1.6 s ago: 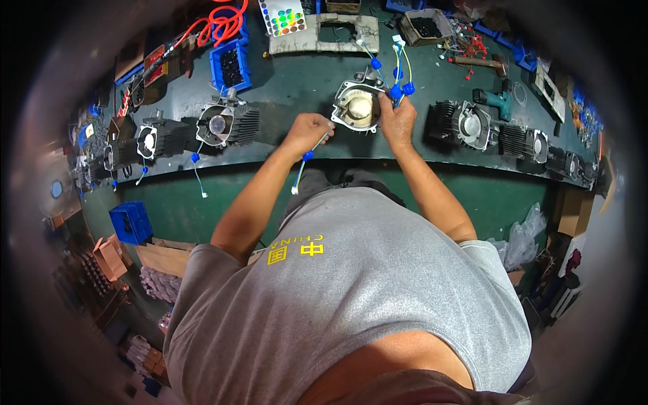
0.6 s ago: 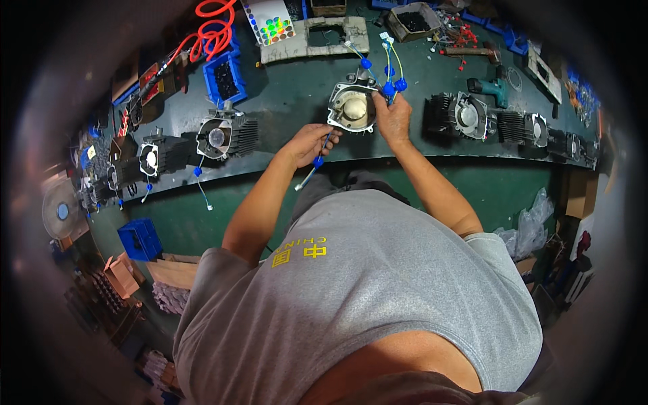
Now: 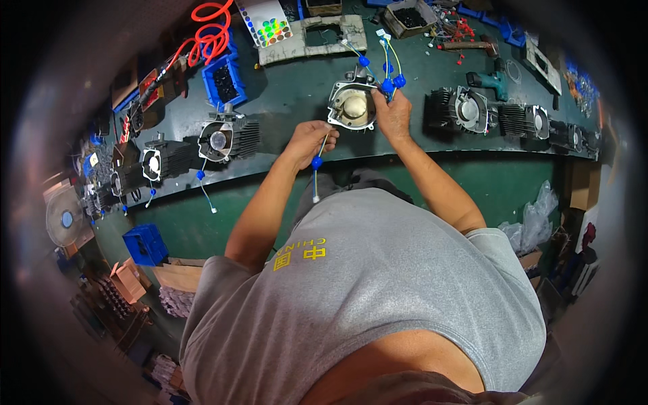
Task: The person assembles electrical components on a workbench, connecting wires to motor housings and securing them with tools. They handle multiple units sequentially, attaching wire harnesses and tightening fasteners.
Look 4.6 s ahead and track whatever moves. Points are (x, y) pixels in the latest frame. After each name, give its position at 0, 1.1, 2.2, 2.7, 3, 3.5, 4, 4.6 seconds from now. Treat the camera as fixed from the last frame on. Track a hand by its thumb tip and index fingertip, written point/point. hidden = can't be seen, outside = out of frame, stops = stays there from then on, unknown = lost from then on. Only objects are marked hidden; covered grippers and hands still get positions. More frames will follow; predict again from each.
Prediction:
wire harness with blue cap: (317, 162) (317, 157) (326, 137) (295, 145) (318, 162) (300, 161) (318, 150) (305, 147)
left hand: (330, 125)/(334, 129) (331, 127)/(334, 132) (333, 126)/(331, 131) (331, 127)/(324, 127) (329, 126)/(335, 130) (334, 127)/(328, 131) (329, 126)/(328, 130) (322, 106)/(321, 103)

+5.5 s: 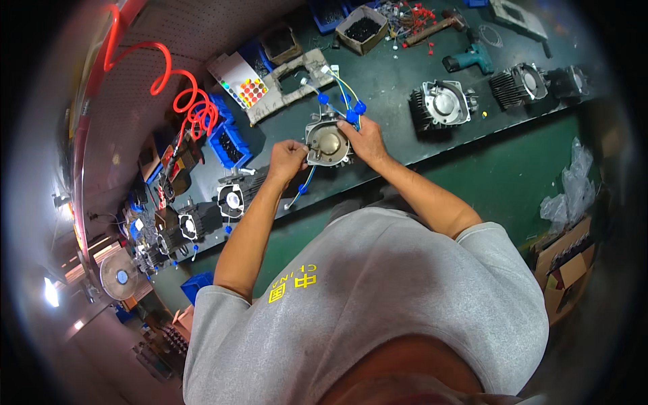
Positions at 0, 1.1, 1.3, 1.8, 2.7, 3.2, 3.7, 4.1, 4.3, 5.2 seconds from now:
wire harness with blue cap: hidden (378, 116) (348, 116) (320, 147) (441, 126) (432, 167) (401, 137) (402, 133) (404, 137) (418, 166)
bunch of blue-capped wire harnesses: (350, 108) (398, 130) (414, 140) (425, 163) (514, 137) (493, 137) (493, 108) (481, 81) (461, 66) (454, 68)
left hand: (307, 148)/(307, 152) (372, 168)/(376, 165) (366, 173)/(370, 170) (383, 182)/(385, 170) (494, 161)/(492, 153) (470, 170)/(474, 159) (410, 133)/(408, 132) (405, 131)/(403, 132) (408, 136)/(405, 138) (421, 130)/(424, 134)
right hand: (343, 123)/(348, 125) (386, 138)/(363, 136) (397, 150)/(380, 142) (401, 187)/(400, 177) (506, 160)/(497, 161) (490, 160)/(487, 164) (467, 115)/(474, 119) (460, 97)/(466, 92) (453, 88)/(455, 82) (448, 89)/(448, 82)

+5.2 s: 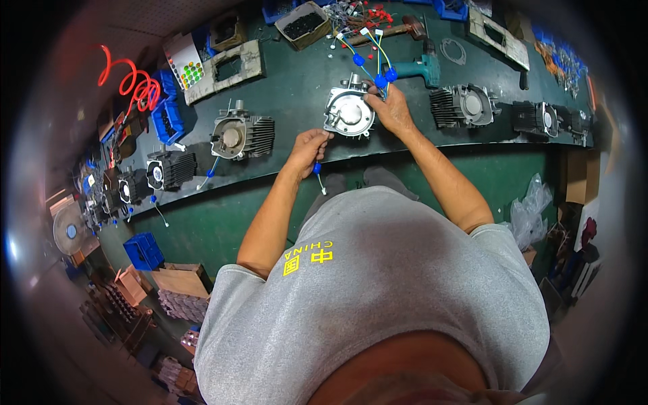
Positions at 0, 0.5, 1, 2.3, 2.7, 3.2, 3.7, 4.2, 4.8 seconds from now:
wire harness with blue cap: (317, 168) (317, 171) (294, 167) (319, 166) (326, 151) (324, 140) (318, 166) (324, 141) (313, 169)
bunch of blue-capped wire harnesses: (381, 77) (382, 80) (382, 81) (383, 84) (384, 83) (383, 83) (384, 82) (383, 83) (425, 79)
left hand: (328, 134)/(332, 138) (325, 131)/(330, 136) (330, 135)/(324, 138) (328, 134)/(328, 138) (327, 133)/(327, 135) (332, 134)/(328, 137) (328, 132)/(329, 136) (331, 134)/(328, 139) (312, 132)/(311, 129)
right hand: (367, 97)/(371, 91) (366, 97)/(372, 89) (366, 97)/(373, 92) (367, 98)/(374, 93) (367, 98)/(374, 92) (367, 99)/(374, 94) (367, 98)/(374, 92) (366, 98)/(373, 92) (418, 96)/(404, 85)

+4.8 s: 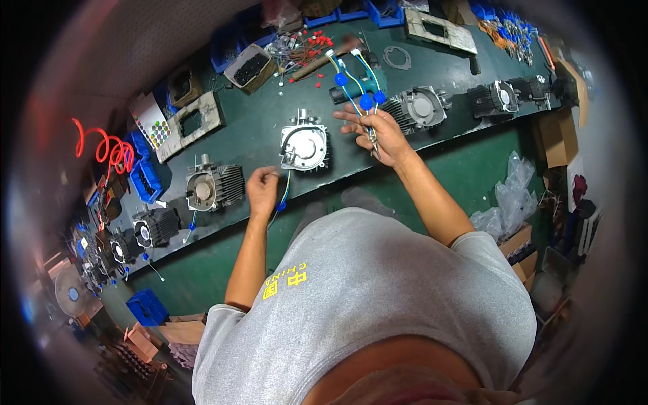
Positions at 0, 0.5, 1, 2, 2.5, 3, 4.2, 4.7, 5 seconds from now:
wire harness with blue cap: hidden (361, 125) (365, 141) (328, 202) (323, 208) (313, 216) (352, 197) (364, 162) (370, 137)
bunch of blue-capped wire harnesses: (366, 97) (383, 112) (433, 117) (427, 164) (417, 167) (414, 170) (416, 166) (480, 123) (449, 104)
left hand: (276, 171)/(275, 169) (352, 128)/(365, 116) (366, 148)/(374, 135) (369, 203)/(370, 196) (366, 202)/(365, 198) (361, 205)/(358, 200) (365, 196)/(365, 189) (374, 163)/(370, 162) (377, 137)/(374, 140)
right hand: (362, 115)/(347, 109) (384, 127)/(363, 133) (410, 145)/(402, 137) (392, 193)/(389, 180) (383, 192)/(379, 184) (377, 197)/(373, 188) (385, 179)/(383, 181) (452, 120)/(456, 116) (428, 112)/(436, 107)

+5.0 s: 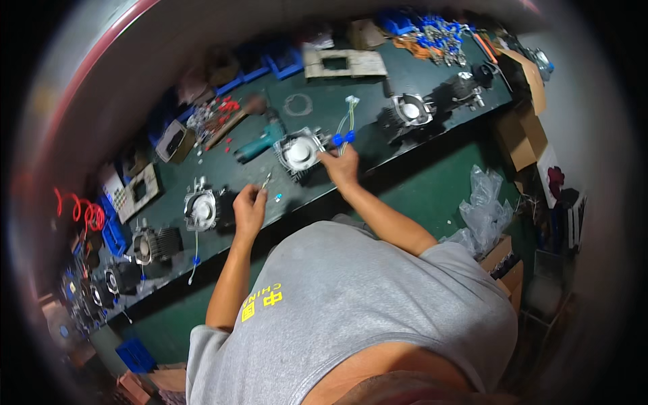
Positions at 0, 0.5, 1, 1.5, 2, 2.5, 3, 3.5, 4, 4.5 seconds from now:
wire harness with blue cap: (259, 190) (276, 197) (276, 194) (277, 191) (277, 208) (278, 209) (275, 208) (277, 187) (277, 209) (277, 191)
bunch of blue-capped wire harnesses: (344, 139) (326, 122) (326, 121) (328, 121) (327, 122) (321, 126) stops
left hand: (264, 190)/(264, 193) (279, 195)/(277, 199) (282, 188)/(282, 191) (283, 187)/(283, 190) (286, 178)/(288, 182) (286, 181)/(288, 186) (284, 179)/(285, 186) (285, 179)/(282, 184) (283, 178)/(285, 183) (288, 178)/(282, 185)
right hand: (322, 153)/(332, 145) (318, 141)/(316, 132) (317, 141)/(314, 129) (317, 140)/(316, 131) (317, 142)/(314, 130) (313, 142)/(313, 135) stops

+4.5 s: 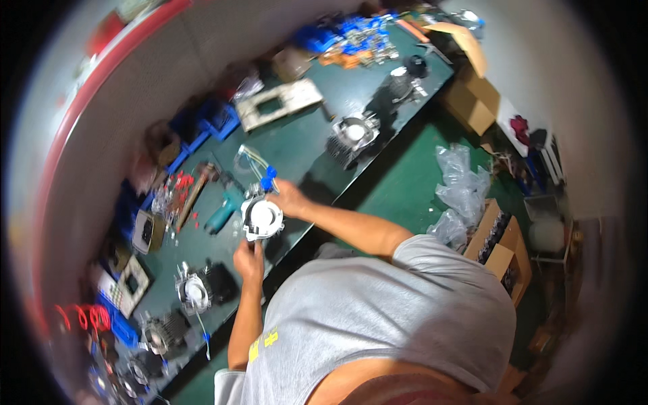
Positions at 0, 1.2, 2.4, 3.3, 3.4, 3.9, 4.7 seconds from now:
wire harness with blue cap: (253, 253) (263, 266) (258, 250) (245, 256) (240, 255) (235, 247) (257, 254)
left hand: (259, 238)/(255, 246) (262, 238)/(258, 244) (261, 239)/(259, 241) (250, 262)/(254, 269) (246, 262)/(251, 267) (240, 254)/(247, 256) (258, 261)/(256, 263)

